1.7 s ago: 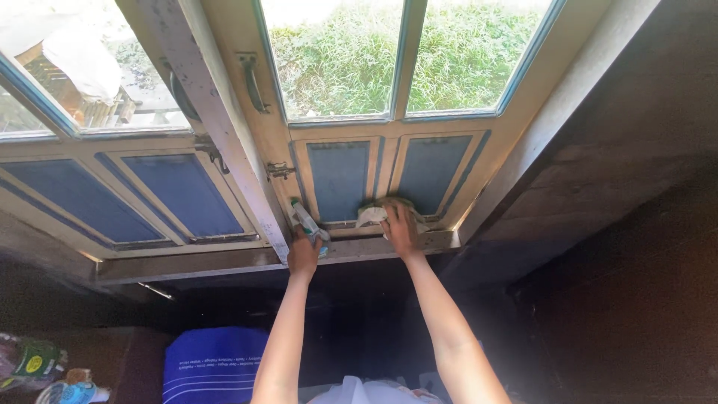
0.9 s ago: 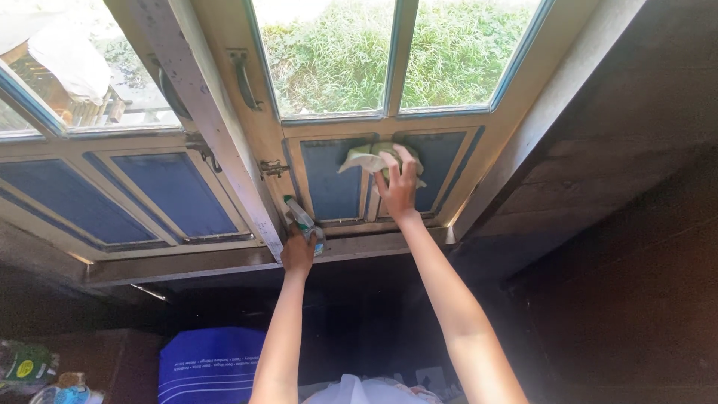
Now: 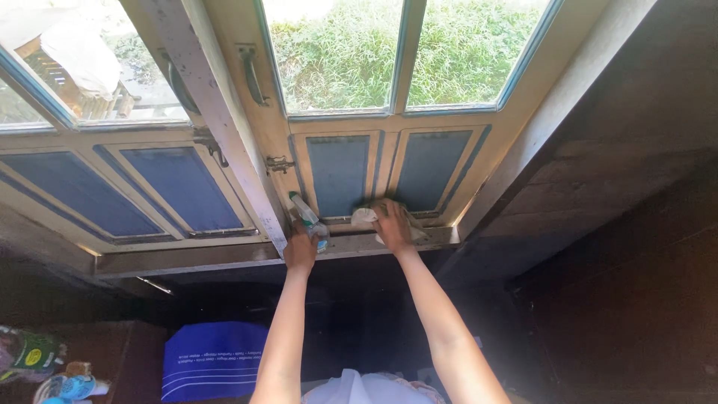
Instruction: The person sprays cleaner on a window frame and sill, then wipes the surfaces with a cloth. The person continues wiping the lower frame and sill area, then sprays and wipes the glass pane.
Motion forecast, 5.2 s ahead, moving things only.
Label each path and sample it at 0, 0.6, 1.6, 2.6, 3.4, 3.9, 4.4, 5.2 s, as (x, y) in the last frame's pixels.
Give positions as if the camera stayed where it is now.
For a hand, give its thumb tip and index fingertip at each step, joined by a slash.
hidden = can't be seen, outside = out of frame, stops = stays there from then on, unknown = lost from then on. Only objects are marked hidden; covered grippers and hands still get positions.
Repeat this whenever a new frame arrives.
pale green cloth: (388, 221) (360, 149) (381, 210) (380, 188) (385, 174) (389, 177) (405, 218) (407, 159)
right hand: (373, 221)/(374, 208) (357, 154)/(358, 142) (371, 212)/(372, 200) (369, 191)/(370, 183) (376, 177)/(377, 170) (387, 181)/(385, 168) (389, 218)/(389, 206) (400, 162)/(404, 151)

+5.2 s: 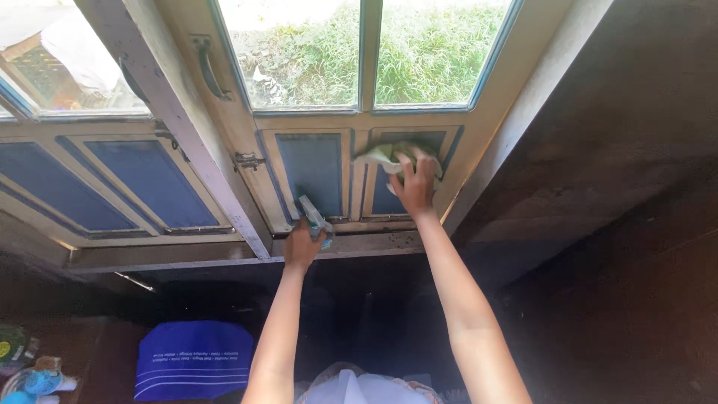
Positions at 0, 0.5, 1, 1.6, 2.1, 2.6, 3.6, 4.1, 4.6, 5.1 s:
pale green cloth: (401, 160) (402, 220) (397, 179) (395, 182) (402, 207) (399, 148) (427, 189) (435, 149) (417, 197) (403, 189)
right hand: (393, 163)/(397, 153) (394, 221)/(392, 208) (389, 181)/(395, 169) (390, 187)/(395, 174) (392, 209)/(395, 197) (392, 153)/(395, 139) (415, 187)/(423, 180) (428, 147)/(441, 137) (414, 201)/(416, 193) (389, 187)/(396, 179)

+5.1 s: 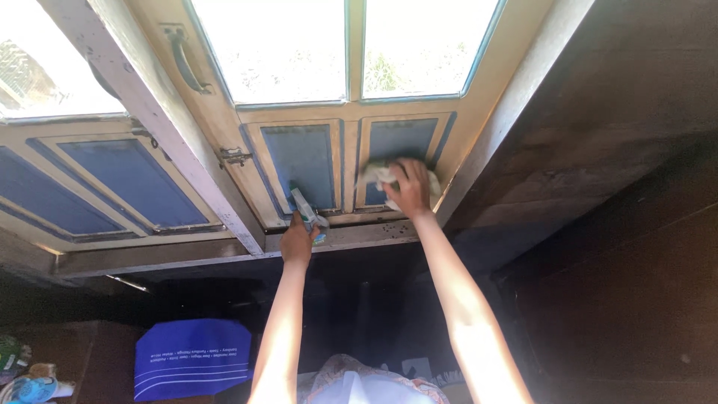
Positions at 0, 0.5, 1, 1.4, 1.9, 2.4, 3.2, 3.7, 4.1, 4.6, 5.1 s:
pale green cloth: (397, 178) (389, 155) (389, 198) (387, 189) (389, 139) (388, 160) (384, 164) (380, 167) (382, 200) (373, 183) (353, 155)
right hand: (383, 177)/(390, 169) (383, 154)/(380, 149) (378, 201)/(375, 192) (377, 189)/(376, 182) (375, 138)/(379, 134) (379, 170)/(376, 161) (383, 169)/(378, 163) (375, 173)/(368, 168) (379, 205)/(366, 201) (362, 189)/(361, 188) (350, 165)/(342, 153)

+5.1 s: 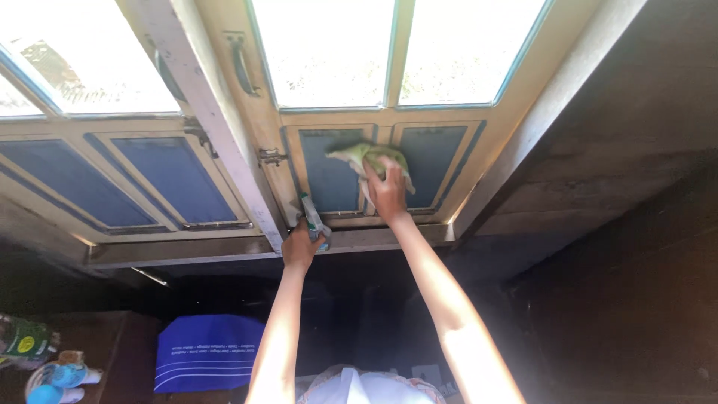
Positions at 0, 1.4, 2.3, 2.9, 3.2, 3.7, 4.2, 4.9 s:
pale green cloth: (372, 163) (371, 183) (372, 165) (369, 184) (384, 215) (385, 192) (377, 162) (383, 218)
right hand: (368, 172)/(362, 160) (373, 191)/(367, 183) (370, 170)/(367, 166) (370, 195)/(363, 185) (379, 227)/(368, 219) (373, 194)/(371, 190) (376, 168)/(371, 158) (369, 226)/(366, 203)

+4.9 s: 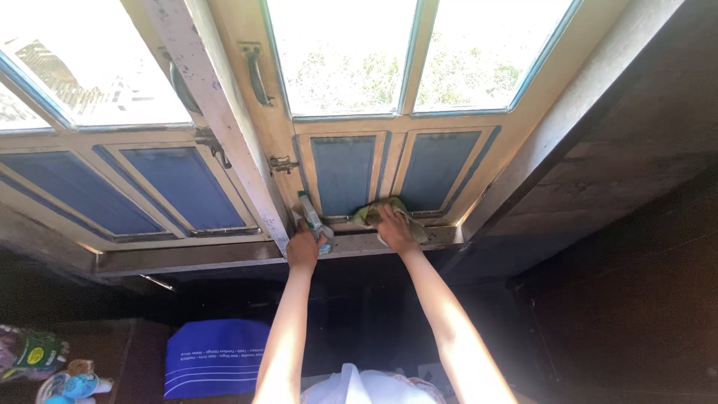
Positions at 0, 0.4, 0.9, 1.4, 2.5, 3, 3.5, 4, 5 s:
pale green cloth: (388, 218) (379, 197) (358, 163) (373, 212) (378, 170) (397, 218) (390, 185) (382, 191) (396, 158)
right hand: (375, 226)/(371, 203) (362, 195)/(358, 195) (361, 165)/(362, 158) (367, 216)/(357, 210) (378, 174)/(377, 163) (387, 216)/(385, 210) (389, 186)/(385, 179) (384, 196)/(381, 182) (398, 160)/(401, 152)

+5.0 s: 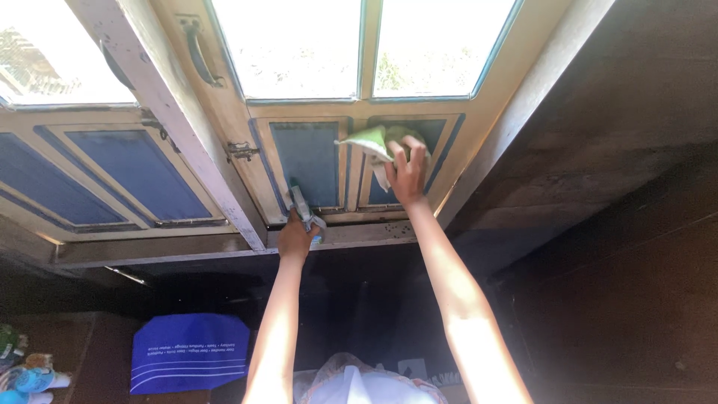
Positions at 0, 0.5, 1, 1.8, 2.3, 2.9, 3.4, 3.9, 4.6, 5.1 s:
pale green cloth: (385, 148) (391, 208) (410, 173) (410, 208) (391, 190) (377, 168) (380, 214) (376, 180) (367, 187) (371, 213)
right hand: (386, 149)/(389, 142) (391, 207)/(386, 198) (410, 186)/(420, 170) (417, 211)/(418, 196) (388, 182)/(389, 175) (375, 174)/(383, 160) (369, 206)/(375, 200) (367, 170)/(369, 162) (367, 193)/(370, 186) (369, 209)/(367, 199)

